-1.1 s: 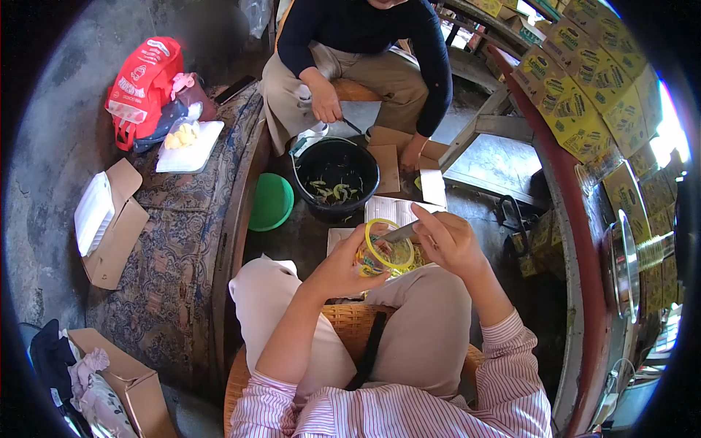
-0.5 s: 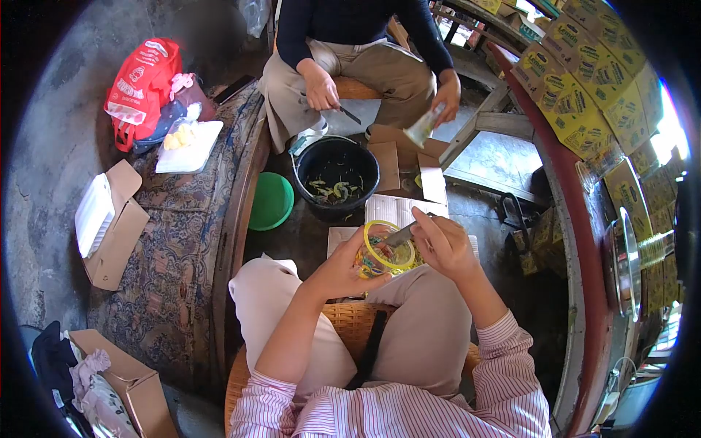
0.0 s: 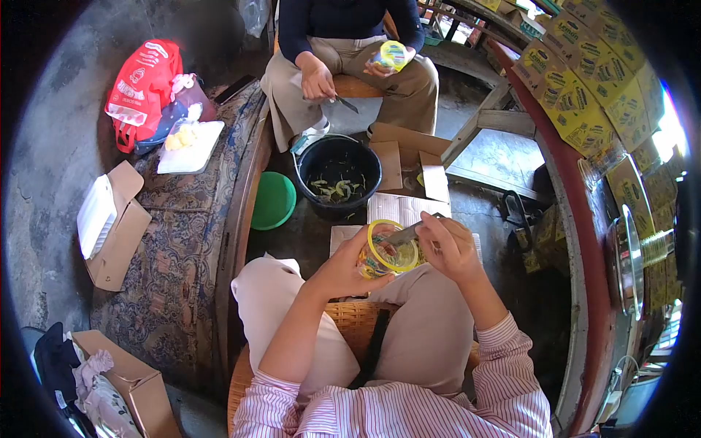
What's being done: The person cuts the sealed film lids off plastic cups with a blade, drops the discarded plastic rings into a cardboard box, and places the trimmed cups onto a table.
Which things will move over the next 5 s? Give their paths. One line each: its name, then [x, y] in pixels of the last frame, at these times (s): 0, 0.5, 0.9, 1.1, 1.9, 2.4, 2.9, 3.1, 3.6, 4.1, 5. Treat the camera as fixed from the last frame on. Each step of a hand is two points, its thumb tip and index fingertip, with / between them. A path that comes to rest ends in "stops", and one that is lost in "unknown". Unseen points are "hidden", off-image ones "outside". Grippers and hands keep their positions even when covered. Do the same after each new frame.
clear printed plastic cup with yellow rim: [387, 250] [389, 251] [391, 252] [389, 251] [369, 262] [285, 201] [307, 183] [314, 186] [301, 198] [312, 203] [314, 205]
small metal knife: [407, 233] [408, 233] [403, 235] [408, 232] [403, 228] [391, 211] [522, 193] [659, 236] [626, 266] [643, 254] [627, 225]
left hand: [391, 278]/[392, 228] [393, 280]/[393, 229] [394, 282]/[394, 232] [394, 281]/[394, 229] [375, 271]/[365, 236] [315, 206]/[275, 180] [329, 194]/[301, 169] [337, 199]/[309, 173] [319, 210]/[292, 185] [331, 216]/[303, 189] [331, 219]/[308, 191]
right hand: [421, 230]/[423, 212] [426, 235]/[420, 212] [416, 232]/[415, 216] [423, 228]/[425, 214] [412, 233]/[406, 229] [400, 217]/[393, 208] [517, 188]/[518, 172] [656, 231]/[662, 218] [624, 274]/[624, 265] [640, 267]/[644, 251] [630, 223]/[630, 216]

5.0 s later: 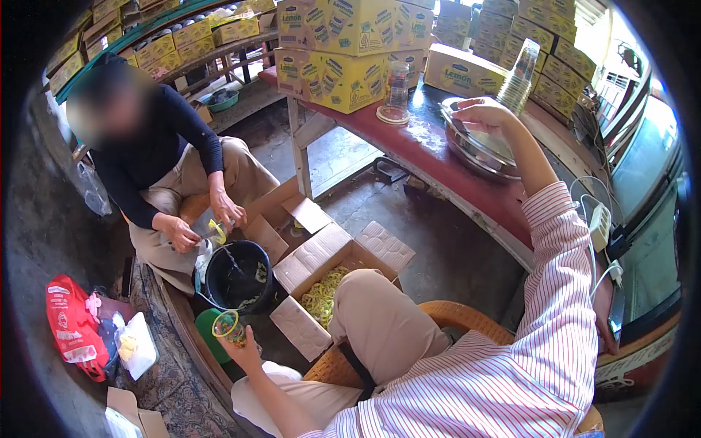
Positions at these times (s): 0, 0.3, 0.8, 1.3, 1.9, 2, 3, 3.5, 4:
clear printed plastic cup with yellow rim: [230, 328] [230, 328] [237, 317] [234, 313] [246, 280] [246, 281] [251, 247] [399, 40] [397, 91]
left hand: [247, 328]/[219, 324] [248, 328]/[220, 323] [257, 318]/[229, 313] [243, 309]/[224, 303] [208, 326]/[209, 332] [208, 325]/[209, 332] [207, 334]/[209, 328] stops
right hand: [456, 113]/[455, 105] [457, 112]/[457, 108] [428, 89]/[426, 68] [263, 326]/[252, 302] [256, 284]/[254, 271] [257, 284]/[254, 272] [263, 246]/[267, 231] [400, 2]/outside [381, 64]/[393, 55]

